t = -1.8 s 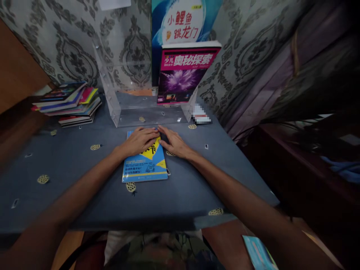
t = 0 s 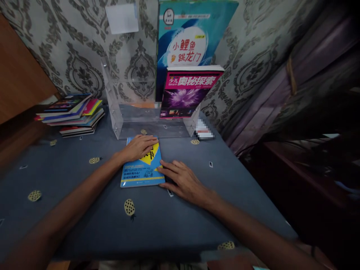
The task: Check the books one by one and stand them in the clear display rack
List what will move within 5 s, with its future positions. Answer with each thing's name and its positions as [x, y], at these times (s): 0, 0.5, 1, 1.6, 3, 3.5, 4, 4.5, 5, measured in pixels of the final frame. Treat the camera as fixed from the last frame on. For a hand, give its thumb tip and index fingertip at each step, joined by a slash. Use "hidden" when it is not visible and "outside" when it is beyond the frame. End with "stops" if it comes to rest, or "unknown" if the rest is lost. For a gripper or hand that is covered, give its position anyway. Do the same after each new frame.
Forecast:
left hand: [152, 146]/[159, 142] [153, 157]/[161, 153] [154, 184]/[166, 178] [148, 207]/[150, 206] [127, 194]/[135, 184] [126, 195]/[135, 185] [126, 196]/[136, 185] [130, 162]/[137, 156] [133, 148]/[136, 141]
right hand: [160, 184]/[155, 170] [159, 185]/[156, 170] [159, 185]/[157, 161] [159, 188]/[156, 166] [141, 206]/[137, 185] [143, 200]/[142, 173] [144, 198]/[144, 174] [151, 154]/[151, 144] [152, 147]/[150, 139]

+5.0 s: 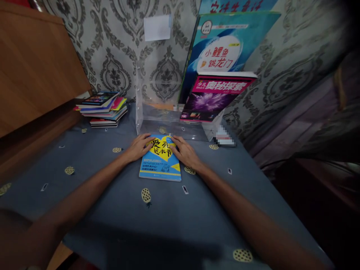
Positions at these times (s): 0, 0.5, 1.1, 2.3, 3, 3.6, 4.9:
blue paperback with a yellow heart on the cover: [160, 155] [161, 156] [161, 157] [145, 155] stops
left hand: [152, 144]/[154, 138] [152, 144]/[152, 138] [152, 144]/[153, 138] [136, 141]/[139, 136] [147, 141]/[152, 139] [159, 146]/[164, 143] [157, 173]/[159, 167]
right hand: [170, 145]/[168, 138] [170, 146]/[169, 138] [171, 146]/[169, 139] [157, 144]/[155, 138] [166, 143]/[159, 135] [167, 142]/[160, 134] [169, 168]/[157, 155]

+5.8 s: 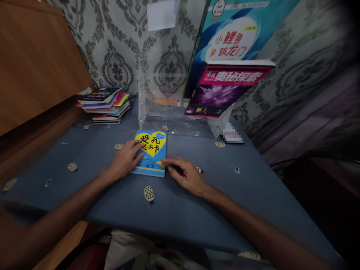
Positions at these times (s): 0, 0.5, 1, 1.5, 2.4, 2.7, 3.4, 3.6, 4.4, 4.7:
blue paperback with a yellow heart on the cover: [148, 152] [149, 152] [149, 152] [149, 152] [155, 163] [155, 164] [155, 164] [154, 163] stops
left hand: [144, 153]/[145, 147] [139, 150]/[141, 142] [139, 149]/[140, 141] [139, 150]/[139, 141] [147, 157]/[150, 151] [154, 151]/[155, 141] [160, 145]/[171, 143] [162, 144]/[172, 142] [161, 145]/[173, 142] [161, 164]/[175, 164]
right hand: [169, 168]/[158, 161] [160, 145]/[157, 138] [160, 143]/[158, 136] [159, 149]/[159, 139] [165, 146]/[164, 140] [169, 145]/[164, 139] [174, 145]/[172, 137] [174, 144]/[171, 137] [176, 144]/[169, 139] [175, 146]/[169, 142]

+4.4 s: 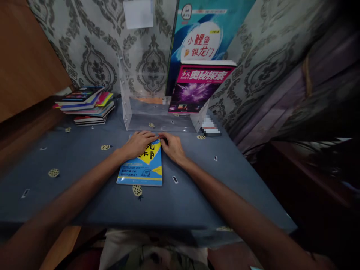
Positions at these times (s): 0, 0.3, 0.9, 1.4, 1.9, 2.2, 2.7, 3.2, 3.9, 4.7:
blue paperback with a yellow heart on the cover: [142, 159] [141, 157] [145, 157] [139, 159] [141, 156] [144, 158] [143, 158] [134, 151] [131, 140] [132, 139]
left hand: [148, 141]/[159, 138] [149, 159]/[161, 158] [155, 188]/[157, 175] [150, 182]/[157, 174] [154, 181]/[156, 173] [153, 176]/[161, 169] [159, 186]/[162, 174] [144, 177]/[140, 175] [133, 154]/[136, 145] [148, 146]/[147, 145]
right hand: [161, 140]/[155, 135] [161, 142]/[155, 138] [159, 145]/[154, 140] [159, 149]/[155, 142] [156, 154]/[152, 145] [155, 156]/[151, 146] [155, 152]/[152, 142] [157, 151]/[156, 144] [154, 156]/[148, 150] [161, 151]/[155, 139]

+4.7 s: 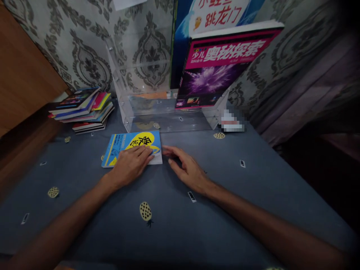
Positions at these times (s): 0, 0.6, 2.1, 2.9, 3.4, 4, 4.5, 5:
blue paperback with a yellow heart on the cover: [133, 149] [133, 148] [134, 165] [147, 183] stops
left hand: [153, 157]/[152, 153] [156, 163]/[153, 156] [126, 161]/[118, 154] [144, 174]/[148, 157] [147, 184]/[156, 171] [168, 185]/[170, 157] [164, 173]/[164, 161] [163, 234]/[167, 206]
right hand: [170, 160]/[161, 147] [165, 166]/[152, 157] [168, 162]/[158, 158] [164, 168]/[160, 156] [162, 182]/[156, 160] [165, 180]/[164, 146] [166, 161]/[163, 142] [165, 164]/[160, 152]

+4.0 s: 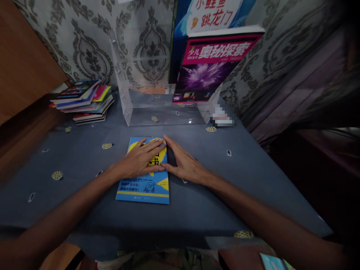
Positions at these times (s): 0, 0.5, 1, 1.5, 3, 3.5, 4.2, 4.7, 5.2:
blue paperback with a yellow heart on the cover: [145, 167] [145, 167] [144, 168] [141, 175] [152, 153] [150, 157] [146, 164] stops
left hand: [164, 168]/[167, 145] [161, 159]/[161, 149] [158, 206]/[163, 185] [155, 196]/[159, 183] unknown
right hand: [161, 164]/[162, 135] [163, 149]/[161, 133] [162, 151]/[158, 142] [172, 192]/[164, 174] [147, 142]/[149, 136] unknown

